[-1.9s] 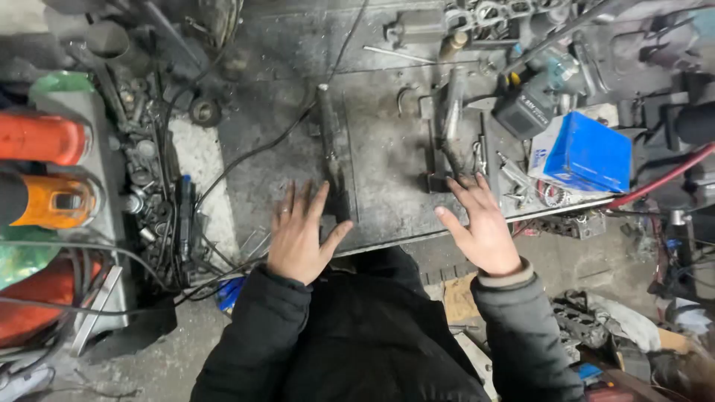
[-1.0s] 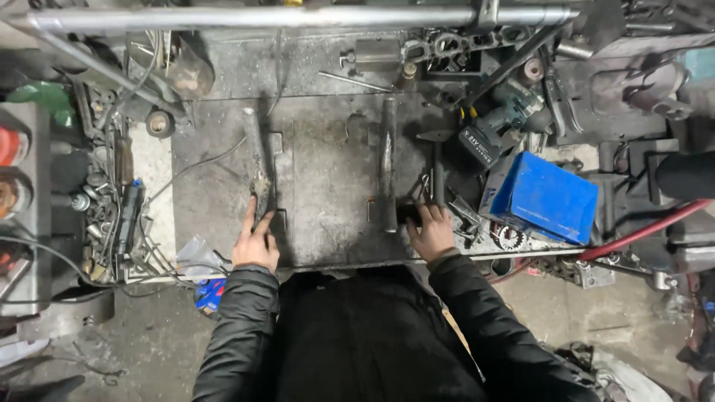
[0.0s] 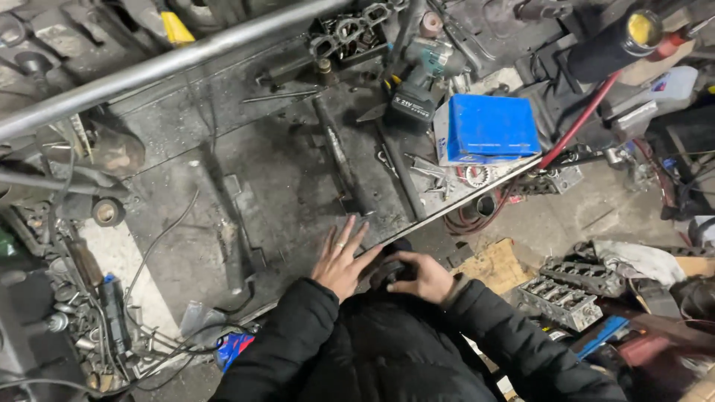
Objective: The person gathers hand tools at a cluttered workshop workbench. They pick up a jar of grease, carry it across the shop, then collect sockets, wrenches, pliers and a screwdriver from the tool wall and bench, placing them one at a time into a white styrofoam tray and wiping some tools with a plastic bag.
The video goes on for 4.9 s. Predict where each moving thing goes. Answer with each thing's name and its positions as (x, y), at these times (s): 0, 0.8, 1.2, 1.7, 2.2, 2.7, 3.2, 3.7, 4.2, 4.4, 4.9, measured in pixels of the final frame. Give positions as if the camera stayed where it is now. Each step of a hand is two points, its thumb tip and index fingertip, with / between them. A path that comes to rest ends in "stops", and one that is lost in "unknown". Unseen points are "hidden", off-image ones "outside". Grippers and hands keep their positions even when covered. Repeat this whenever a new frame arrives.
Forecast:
round dark metal disc with shaft: (390, 274) (511, 159) (535, 148) (455, 158) (165, 343) (100, 234) stops
hammer with black handle: (395, 162) (395, 162) (395, 162) (395, 162) (395, 162) (395, 162) (395, 162) (382, 144) (390, 143) (387, 141) (533, 105)
left hand: (352, 265)/(378, 244) (520, 149)/(517, 144) (553, 133)/(551, 124) (457, 165)/(444, 160) (148, 344)/(141, 346) (81, 239)/(72, 245) (138, 229)/(132, 239) (261, 258)/(227, 238) (267, 252)/(229, 232) (272, 249)/(228, 234) (345, 186)/(336, 171)
right hand: (391, 290)/(383, 265) (546, 153)/(537, 133) (552, 156)/(536, 122) (461, 175)/(443, 144) (283, 294)/(262, 271) (302, 257)/(297, 247) (318, 219)/(313, 216) (388, 175)/(390, 171) (402, 177)/(419, 165) (402, 178)/(412, 172) (558, 157)/(576, 141)

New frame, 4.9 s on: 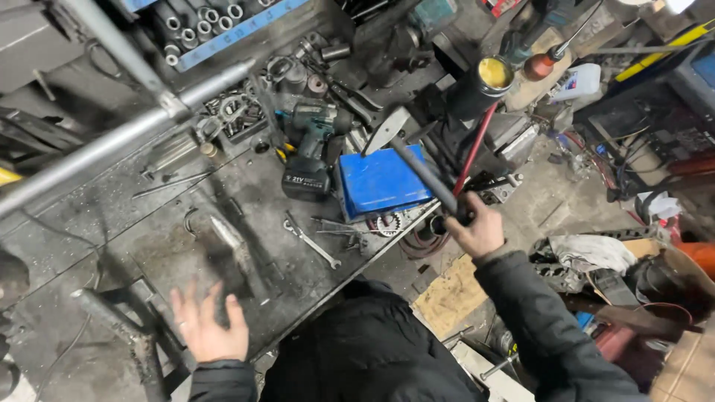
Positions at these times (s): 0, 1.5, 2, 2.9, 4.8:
hammer with black handle: (419, 170) (438, 157) stops
metal caliper with thin rod: (341, 231) (349, 227) (321, 240) (305, 265) outside
short metal pin: hidden (312, 235) (289, 283) (254, 340) hidden
left hand: (231, 298)/(220, 284) (317, 247)/(316, 246) (294, 294)/(290, 290) (258, 355)/(251, 350) unknown
right hand: (448, 220)/(461, 201) (350, 225)/(348, 230) (321, 237)/(317, 240) (282, 300)/(282, 301) outside

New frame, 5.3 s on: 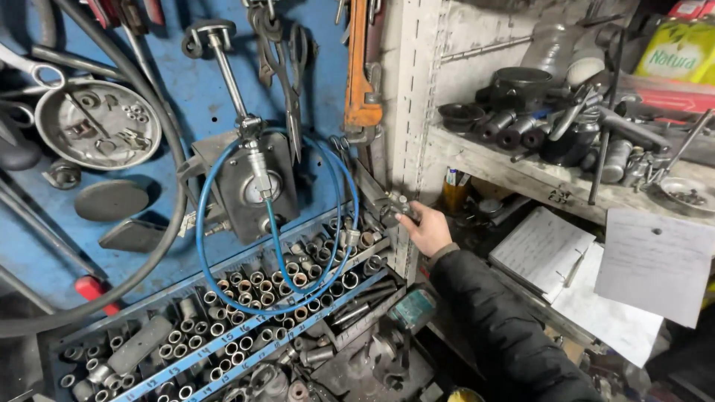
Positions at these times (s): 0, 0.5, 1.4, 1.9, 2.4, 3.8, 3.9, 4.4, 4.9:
right hand: (398, 218)/(410, 211) outside outside outside outside outside outside outside outside

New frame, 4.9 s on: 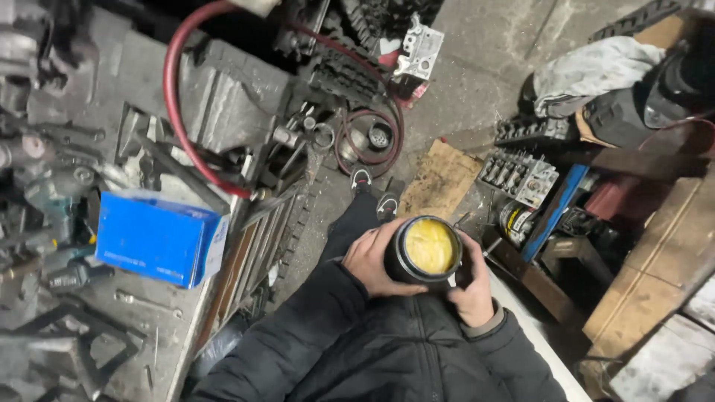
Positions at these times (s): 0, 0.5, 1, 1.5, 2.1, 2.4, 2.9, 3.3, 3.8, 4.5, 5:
black jar of yellow grease: (426, 250) (489, 163) (597, 81) (536, 21) outside outside (709, 21) outside outside outside outside
left hand: (421, 290)/(407, 222) (504, 196)/(475, 123) (619, 123)/(575, 48) (569, 57)/outside outside outside outside outside outside outside outside
right hand: (437, 295)/(454, 233) (622, 107)/(530, 97) (676, 18)/(625, 1) outside outside outside (680, 49)/(627, 88) outside outside outside outside

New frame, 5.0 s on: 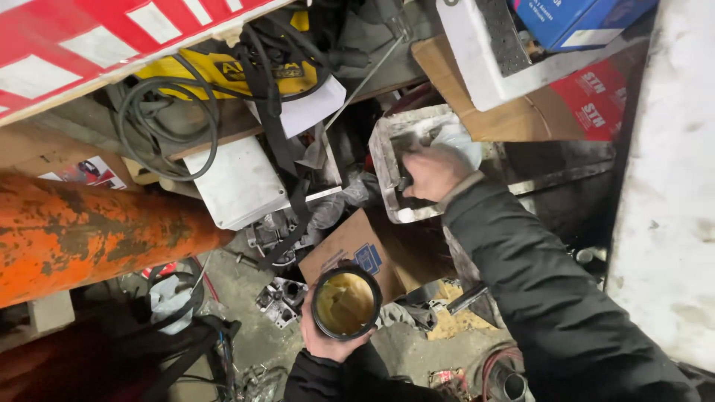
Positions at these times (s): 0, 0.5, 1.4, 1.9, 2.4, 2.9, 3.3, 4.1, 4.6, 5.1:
black jar of yellow grease: (345, 303) (352, 291) (360, 282) (364, 269) (342, 242) (364, 224) (365, 183) (338, 257) (364, 255) (412, 167)
steel socket: (404, 179) (553, 178) (576, 160) (520, 173) (428, 203) (479, 177) (449, 181) (490, 159) (519, 144) (449, 186)
small crumpled white wrapper: (458, 143) (458, 143) (544, 153) (489, 161) (435, 158) (433, 160) (462, 163) (424, 160) (490, 137) (465, 159)
left hand: (371, 329)/(315, 284) (377, 316)/(323, 270) (382, 310)/(333, 261) (372, 293)/(320, 245) (367, 214)/(328, 179) (352, 174)/(289, 135) (393, 225)/(349, 173) (372, 289)/(296, 244) (389, 284)/(328, 232) (431, 207)/(374, 139)
right hand: (407, 189)/(409, 154) (516, 144)/(509, 153) (554, 154)/(569, 153) (503, 170)/(509, 168) (419, 211)/(419, 185) (480, 185)/(465, 150) (431, 173)/(433, 156) (430, 194)/(428, 157) (495, 153)/(510, 137) (442, 199)/(461, 185)

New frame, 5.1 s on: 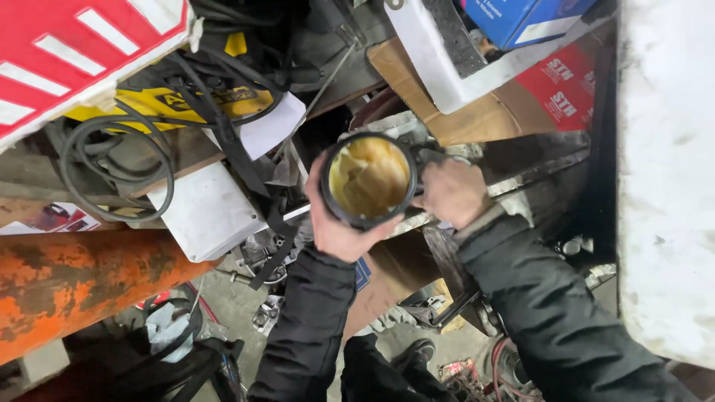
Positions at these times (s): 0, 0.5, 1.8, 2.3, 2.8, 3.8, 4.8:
black jar of yellow grease: (369, 179) (418, 164) (414, 185) stops
steel socket: (420, 188) (487, 173) outside outside outside outside hidden
small crumpled white wrapper: (430, 159) (505, 154) (641, 268) hidden hidden hidden hidden
left hand: (398, 216)/(326, 152) (419, 199)/(376, 120) outside outside outside outside outside
right hand: (415, 202)/(433, 184) (467, 179)/(486, 162) outside/(516, 376) outside outside outside outside

